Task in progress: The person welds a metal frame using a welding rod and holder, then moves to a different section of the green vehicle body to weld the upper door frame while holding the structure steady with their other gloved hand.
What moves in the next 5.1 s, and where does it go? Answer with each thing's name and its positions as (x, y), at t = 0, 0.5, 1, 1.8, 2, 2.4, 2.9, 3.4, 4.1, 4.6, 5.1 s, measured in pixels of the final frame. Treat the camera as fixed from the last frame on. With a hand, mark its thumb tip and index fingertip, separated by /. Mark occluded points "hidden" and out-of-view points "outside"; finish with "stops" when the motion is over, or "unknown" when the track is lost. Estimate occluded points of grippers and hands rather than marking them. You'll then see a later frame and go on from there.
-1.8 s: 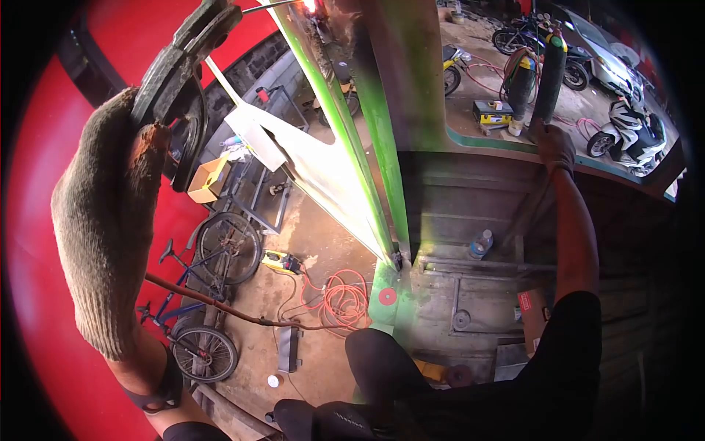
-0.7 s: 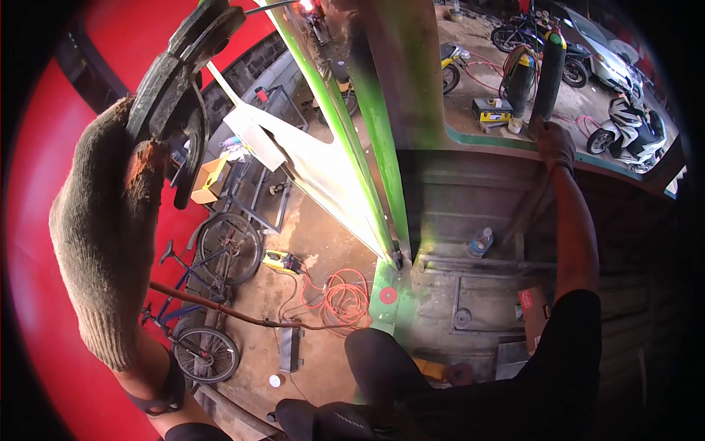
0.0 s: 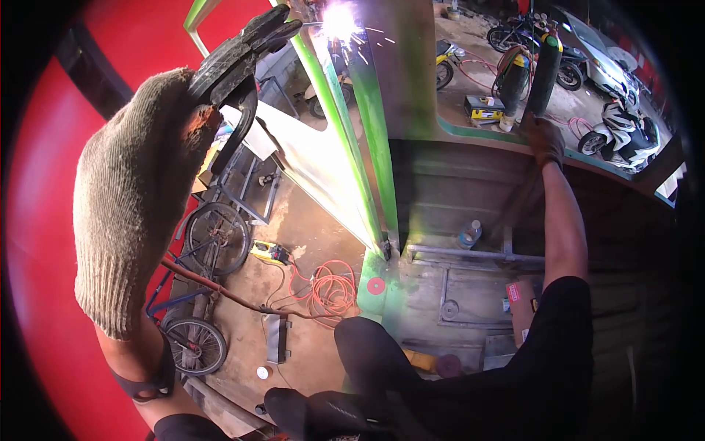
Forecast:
black welding electrode holder with rod: (233, 66) (239, 63) (240, 60) (244, 57) (244, 55) (243, 54) (247, 49) (250, 47) (251, 45) (253, 46) (257, 46)
left hand: (188, 121)/(182, 81) (190, 119)/(195, 77) (201, 108)/(195, 69) (202, 105)/(203, 65) (195, 107)/(196, 70) (196, 101)/(198, 68) (208, 91)/(206, 57) (199, 94)/(202, 58) (209, 84)/(206, 51) (205, 96)/(204, 66) (219, 83)/(216, 55)

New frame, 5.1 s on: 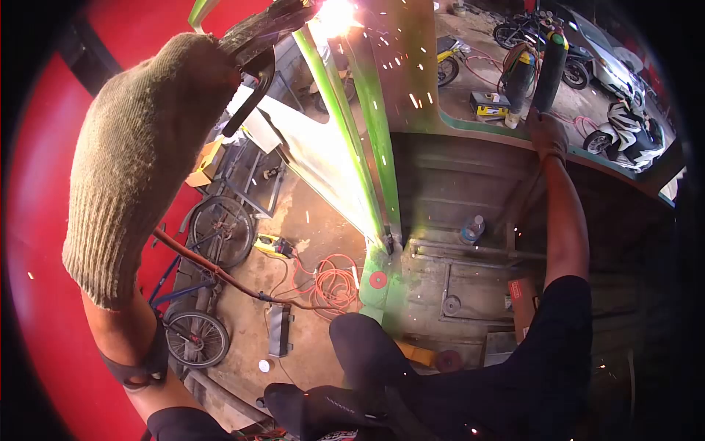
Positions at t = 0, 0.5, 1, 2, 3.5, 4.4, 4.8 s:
black welding electrode holder with rod: (256, 37) (256, 33) (252, 31) (261, 30) (264, 25) stops
left hand: (219, 72)/(216, 47) (214, 76)/(213, 58) (213, 68)/(210, 47) (222, 69)/(216, 55) (226, 65)/(217, 54) (234, 53)/(228, 40) (232, 50)/(225, 36)

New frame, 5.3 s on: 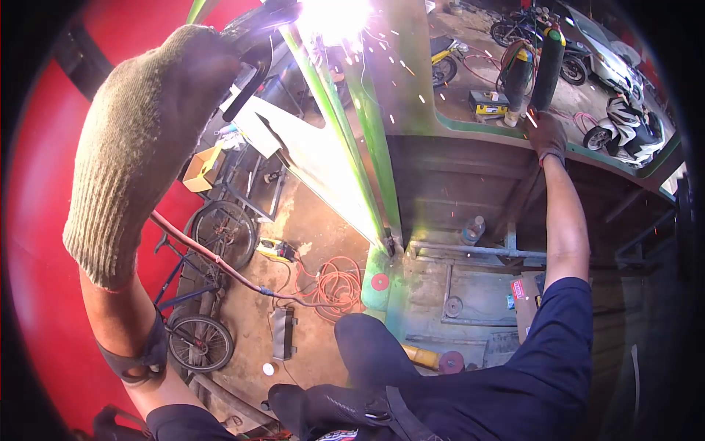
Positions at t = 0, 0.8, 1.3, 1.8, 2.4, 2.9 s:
left hand: (219, 65)/(211, 52) (230, 60)/(225, 41) (231, 61)/(227, 42) (227, 56)/(224, 40) (227, 55)/(220, 45) (232, 53)/(225, 43)

